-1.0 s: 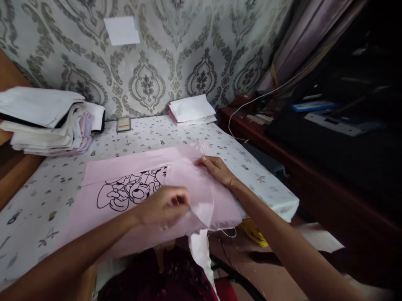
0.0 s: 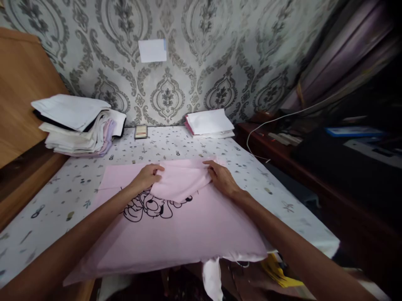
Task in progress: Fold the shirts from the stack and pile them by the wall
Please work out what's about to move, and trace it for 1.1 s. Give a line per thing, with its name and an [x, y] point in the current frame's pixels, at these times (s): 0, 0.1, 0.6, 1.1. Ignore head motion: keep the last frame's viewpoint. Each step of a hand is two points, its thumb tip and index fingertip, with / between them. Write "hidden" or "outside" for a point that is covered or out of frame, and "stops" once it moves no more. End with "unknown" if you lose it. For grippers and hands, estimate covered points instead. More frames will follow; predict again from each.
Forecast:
left hand: [159, 177]/[164, 171] [158, 176]/[164, 169] [155, 171]/[161, 167] [170, 180]/[168, 169]
right hand: [211, 169]/[202, 162] [210, 168]/[202, 160] [209, 167]/[202, 163] [194, 188]/[190, 174]

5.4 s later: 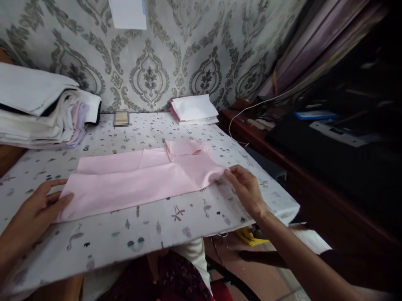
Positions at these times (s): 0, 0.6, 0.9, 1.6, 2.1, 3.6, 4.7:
pink T-shirt with black cartoon print: [144, 178] [150, 178] [156, 176] [160, 174] [155, 171] [160, 176] [158, 175]
left hand: [72, 188]/[69, 181] [70, 192]/[70, 186] [101, 173]/[102, 166] [189, 128]/[188, 131] [165, 195]/[169, 197] [156, 179]/[159, 177] [145, 162]/[146, 161]
right hand: [223, 170]/[223, 176] [227, 174]/[225, 173] [228, 172]/[223, 167] [204, 168]/[198, 167] [203, 160]/[203, 166] [184, 177]/[181, 176] [188, 175]/[185, 173]

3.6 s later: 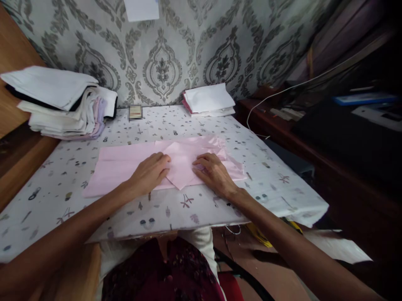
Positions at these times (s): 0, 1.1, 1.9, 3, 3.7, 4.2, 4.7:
pink T-shirt with black cartoon print: [171, 166] [169, 165] [163, 161] [164, 165] [168, 165] [175, 163] [189, 163]
left hand: [167, 168]/[170, 166] [157, 153]/[158, 152] [187, 170]/[187, 155] [163, 186]/[162, 166] [108, 153]/[102, 153] [123, 131]/[120, 127] [161, 137]/[160, 139]
right hand: [194, 168]/[192, 167] [199, 166]/[196, 165] [202, 165]/[208, 154] [216, 164]/[211, 155] [96, 199]/[96, 195] [130, 179]/[129, 176] [168, 173]/[168, 175]

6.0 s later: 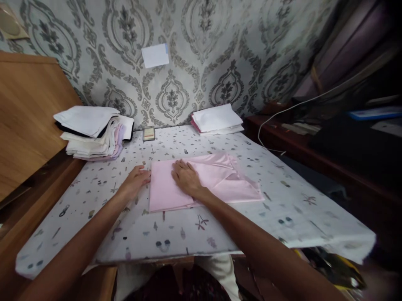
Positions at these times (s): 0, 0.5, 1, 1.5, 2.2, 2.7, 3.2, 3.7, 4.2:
pink T-shirt with black cartoon print: [201, 180] [222, 179] [225, 175] [229, 175] [223, 180] [224, 176] [226, 178] [224, 174] [229, 168]
left hand: [151, 170]/[147, 166] [196, 151]/[195, 149] [243, 174]/[232, 160] [254, 176]/[241, 162] [216, 165]/[212, 159] [205, 202]/[212, 202] [206, 165]/[202, 168] [214, 166]/[214, 159] [209, 147]/[211, 140]
right hand: [173, 171]/[172, 166] [213, 149]/[191, 150] [252, 150]/[221, 154] [244, 152]/[238, 145] [218, 166]/[215, 160] [218, 166]/[215, 159] [230, 162]/[230, 157] [228, 162]/[233, 153] [244, 152]/[225, 152]

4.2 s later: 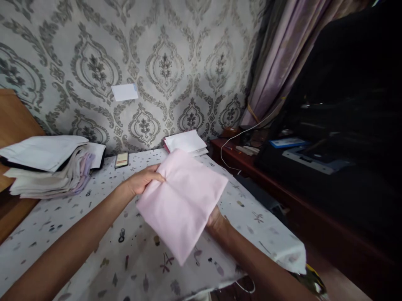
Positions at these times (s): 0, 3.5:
pink T-shirt with black cartoon print: [182, 201] [182, 141]
white T-shirt with plaid lettering: [43, 150] [49, 145]
left hand: [164, 182]/[169, 173] [49, 151]/[52, 153]
right hand: [199, 180]/[184, 181] [174, 173]/[174, 173]

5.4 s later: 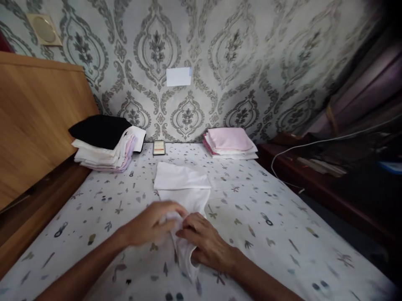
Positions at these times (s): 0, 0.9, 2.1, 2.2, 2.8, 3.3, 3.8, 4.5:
white T-shirt with plaid lettering: [182, 201] [221, 243] [190, 231] [191, 232] [194, 245] [181, 234] [179, 234] [180, 222]
left hand: [171, 214]/[181, 208] [166, 191]/[173, 188] [124, 177]/[121, 172] [122, 184]/[118, 182] [122, 222]/[115, 216] [113, 217]/[107, 211] [131, 183]/[133, 182] [133, 165]/[131, 169]
right hand: [187, 241]/[178, 236] outside [248, 177]/[250, 175] [250, 188]/[250, 183] [289, 300]/outside [300, 269]/[308, 276] [241, 187]/[232, 182] [230, 178]/[218, 169]

